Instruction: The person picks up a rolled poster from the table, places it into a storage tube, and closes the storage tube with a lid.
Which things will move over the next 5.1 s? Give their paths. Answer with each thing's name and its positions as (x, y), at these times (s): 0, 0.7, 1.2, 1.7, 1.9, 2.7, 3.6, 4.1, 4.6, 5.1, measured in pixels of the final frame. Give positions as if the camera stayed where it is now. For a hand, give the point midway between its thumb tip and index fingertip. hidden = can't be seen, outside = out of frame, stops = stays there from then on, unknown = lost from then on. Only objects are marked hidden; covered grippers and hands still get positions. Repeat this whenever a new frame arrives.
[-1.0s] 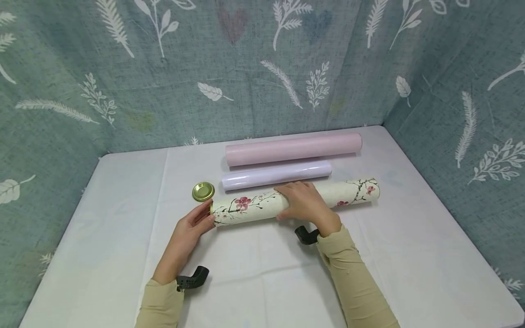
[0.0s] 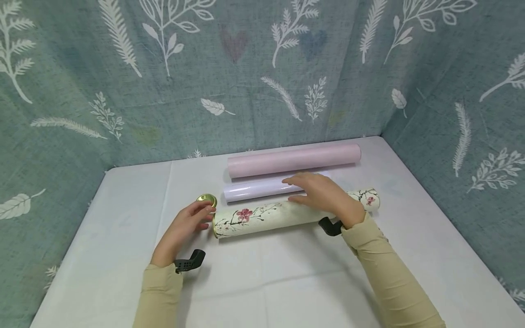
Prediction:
pink storage tube: (294, 161) (294, 161) (294, 161) (296, 165) (297, 164) (295, 153) (304, 174) (304, 181) (306, 177) (307, 176)
rolled lavender-white poster: (277, 187) (277, 187) (277, 187) (277, 187) (277, 187) (263, 190) (267, 192) (250, 201) (255, 193) (240, 190)
left hand: (203, 205) (216, 197) (217, 200) (214, 202) (215, 201) (209, 195) (212, 194) (211, 193) (204, 191) (190, 190)
right hand: (276, 191) (278, 166) (279, 155) (282, 167) (284, 166) (287, 158) (301, 175) (299, 180) (299, 176) (299, 175)

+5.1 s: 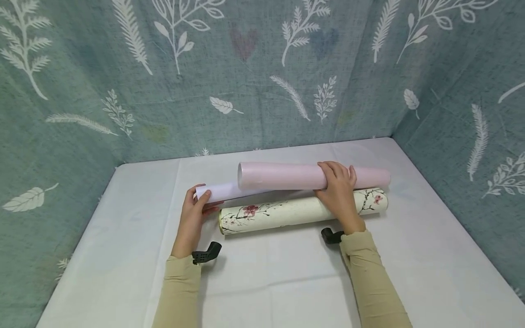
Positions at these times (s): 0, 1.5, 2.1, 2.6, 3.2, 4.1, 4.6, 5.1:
rolled lavender-white poster: (249, 190) (207, 189) (192, 190) (192, 187) (182, 184) (182, 192) stops
left hand: (198, 188) (151, 195) (137, 198) (131, 201) (121, 206) (119, 207) (117, 205) (118, 200)

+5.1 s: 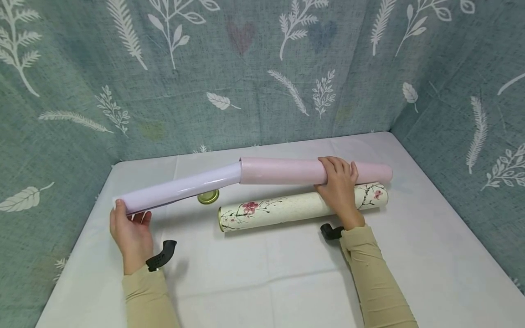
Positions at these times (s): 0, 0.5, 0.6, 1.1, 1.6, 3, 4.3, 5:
rolled lavender-white poster: (179, 189) (184, 185) (184, 185) (188, 182) (191, 181) (199, 178) (226, 174) (229, 174)
left hand: (115, 199) (122, 194) (123, 193) (130, 189) (133, 187) (140, 183) (163, 177) (166, 177)

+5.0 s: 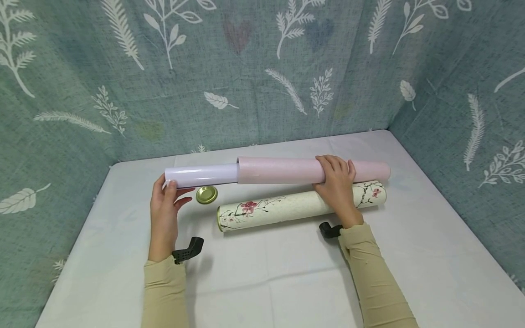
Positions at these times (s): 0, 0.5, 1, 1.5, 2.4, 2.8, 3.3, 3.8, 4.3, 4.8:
left hand: (163, 178) (172, 177) (176, 177) (182, 177) (198, 176) (206, 182) (211, 183) (217, 182) (224, 185) (228, 186)

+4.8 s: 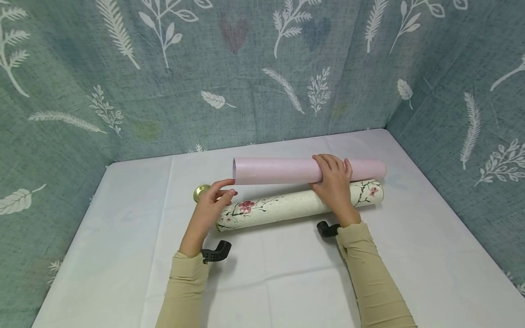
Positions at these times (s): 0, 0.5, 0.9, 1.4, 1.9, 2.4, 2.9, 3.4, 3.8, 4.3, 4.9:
round gold metal lid: (201, 192) (201, 192) (201, 192) (203, 193) (207, 199) (207, 204) (199, 201) (204, 189) (217, 179) (227, 173) (235, 172)
left hand: (226, 186) (218, 186) (195, 187) (200, 197) (203, 206) (202, 198) (196, 200) (200, 195) (208, 185) (211, 169) (219, 172)

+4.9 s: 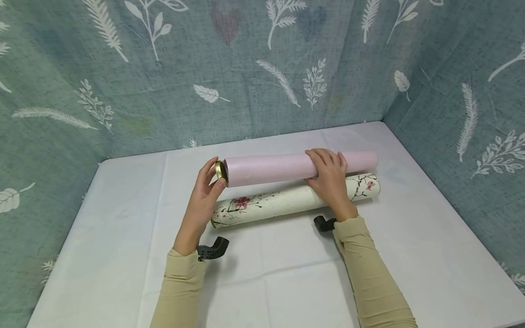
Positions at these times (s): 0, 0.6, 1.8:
pink storage tube: (302, 166) (301, 168) (285, 167)
round gold metal lid: (221, 172) (226, 178) (206, 177)
left hand: (212, 169) (219, 176) (200, 177)

